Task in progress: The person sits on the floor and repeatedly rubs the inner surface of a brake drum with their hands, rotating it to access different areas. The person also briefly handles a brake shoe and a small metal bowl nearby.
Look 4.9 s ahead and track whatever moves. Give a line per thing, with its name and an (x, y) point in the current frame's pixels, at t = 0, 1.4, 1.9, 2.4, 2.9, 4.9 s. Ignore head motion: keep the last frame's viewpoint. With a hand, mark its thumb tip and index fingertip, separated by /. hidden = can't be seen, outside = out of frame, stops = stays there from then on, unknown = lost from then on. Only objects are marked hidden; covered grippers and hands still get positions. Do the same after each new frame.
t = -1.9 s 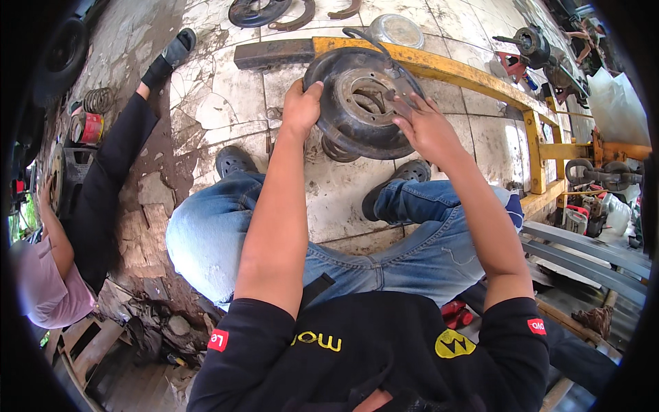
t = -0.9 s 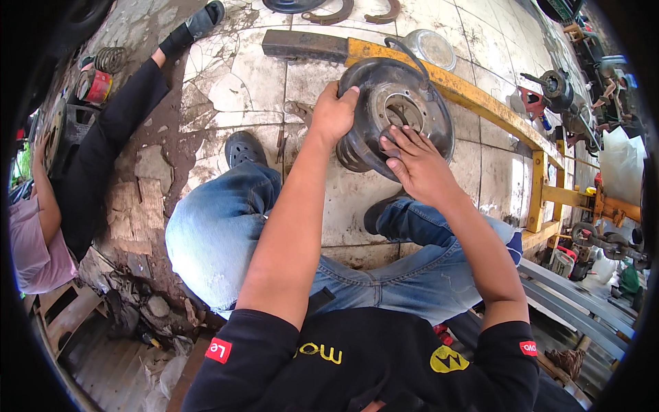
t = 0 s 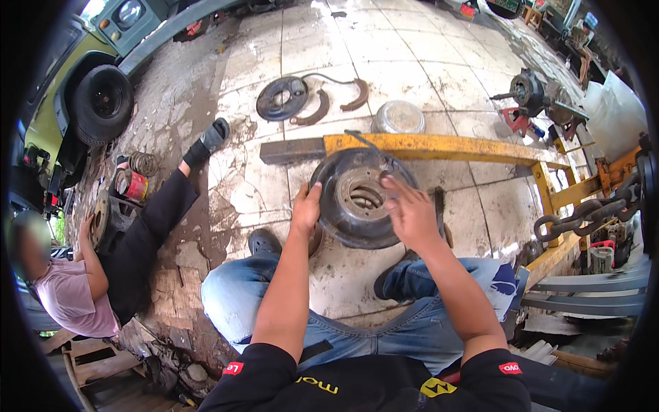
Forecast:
round black brake backing plate: (364, 198) (371, 213) stops
small brown piece of sandpaper: (390, 188) (433, 187) (427, 182) (426, 184) (392, 209) (390, 198)
left hand: (319, 182)/(321, 181) (329, 224)/(326, 219) (335, 228)/(330, 225) (331, 197)/(330, 196) (335, 208)/(331, 199) (331, 205)/(330, 201)
right hand: (390, 201)/(388, 183) (422, 199)/(423, 187) (418, 192)/(420, 183) (421, 193)/(422, 179) (390, 216)/(398, 198) (368, 216)/(396, 193)

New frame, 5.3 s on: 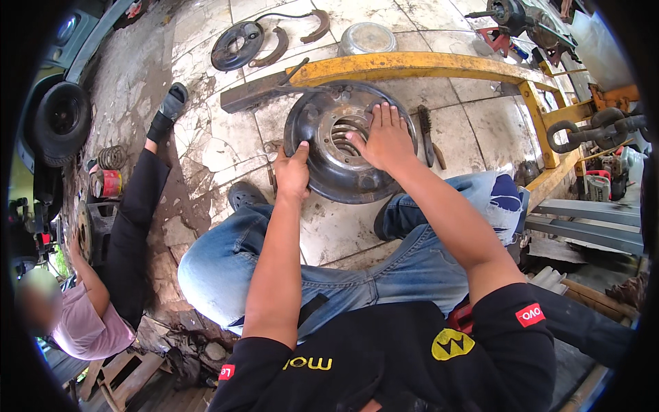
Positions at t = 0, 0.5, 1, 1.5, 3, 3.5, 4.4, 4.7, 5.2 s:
small brown piece of sandpaper: (372, 114) (368, 117) (369, 129) (369, 129) (374, 122) (368, 118) (365, 118) (361, 117) (355, 107)
right hand: (348, 137)/(378, 109) (345, 137)/(372, 110) (344, 154)/(372, 126) (343, 149)/(367, 125) (371, 130)/(375, 115) (351, 132)/(375, 105) (349, 130)/(371, 106) (347, 137)/(368, 109) (352, 115)/(360, 97)

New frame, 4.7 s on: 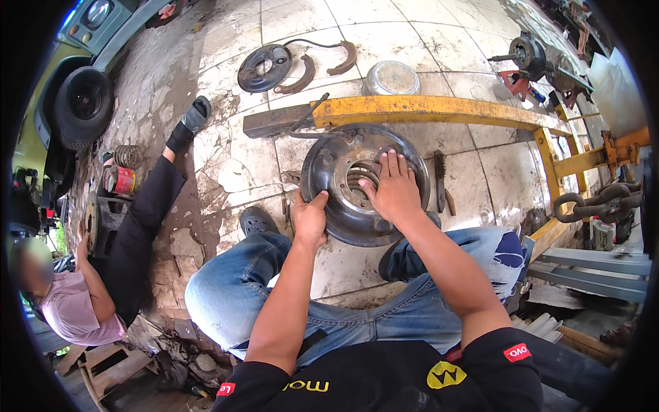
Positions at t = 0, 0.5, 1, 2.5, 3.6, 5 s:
left hand: (324, 189)/(317, 180) (328, 188)/(320, 179) (331, 189)/(326, 180) (329, 186)/(323, 177) (328, 185)/(324, 176) (306, 170)/(319, 172)
right hand: (364, 180)/(387, 154) (372, 160)/(381, 141) (361, 164)/(382, 140) (359, 161)/(376, 142) (351, 173)/(359, 152) (345, 183)/(350, 157)

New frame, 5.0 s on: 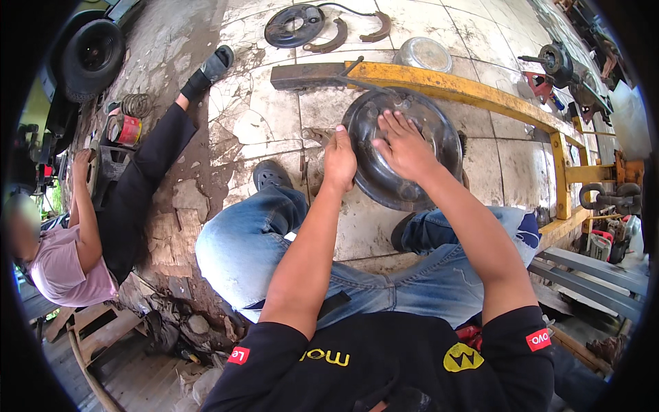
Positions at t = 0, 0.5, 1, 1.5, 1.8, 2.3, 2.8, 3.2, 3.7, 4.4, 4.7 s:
small brown piece of sandpaper: hidden hidden hidden (401, 124) (424, 127) (406, 136) hidden hidden hidden hidden hidden
right hand: (378, 143)/(385, 119) (378, 141)/(390, 117) (376, 149)/(389, 124) (398, 130)/(399, 118) (423, 134)/(424, 120) (405, 148)/(405, 132) (389, 155)/(390, 135) (379, 142)/(387, 121) (377, 137)/(391, 116) (373, 138)/(389, 114) (370, 137)/(388, 112)

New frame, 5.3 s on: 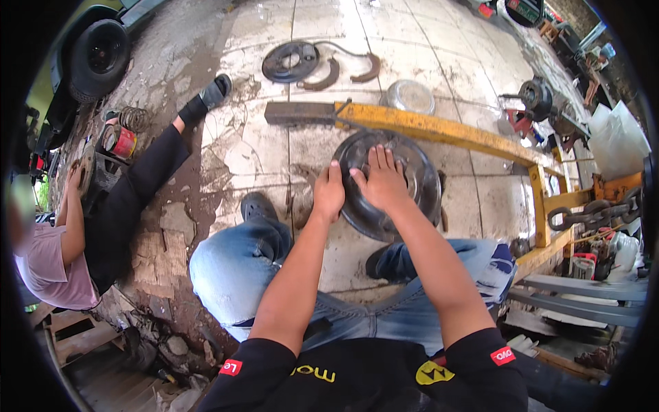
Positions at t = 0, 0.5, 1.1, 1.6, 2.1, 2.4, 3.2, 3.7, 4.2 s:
right hand: (355, 172)/(375, 149) (354, 176)/(375, 153) (355, 182)/(376, 156) (369, 182)/(373, 162) (359, 184)/(377, 160) (361, 183)/(378, 160) (363, 177)/(385, 158) (367, 175)/(388, 156) (383, 165)/(392, 154)

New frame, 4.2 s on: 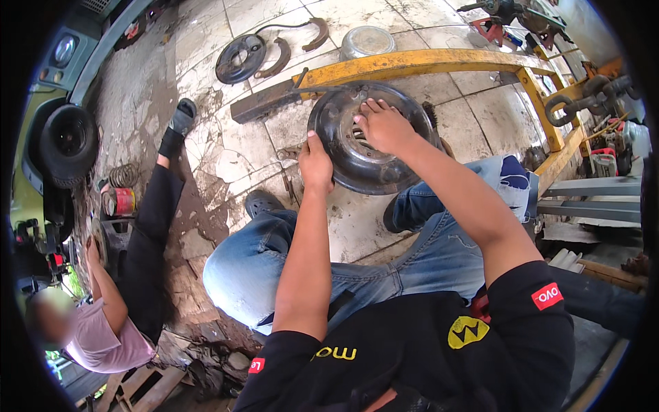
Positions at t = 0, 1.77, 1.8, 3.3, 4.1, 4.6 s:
right hand: (358, 118)/(365, 104) (341, 135)/(356, 109) (342, 136)/(357, 110) (347, 141)/(356, 111) (345, 142)/(356, 113) (344, 134)/(355, 108)

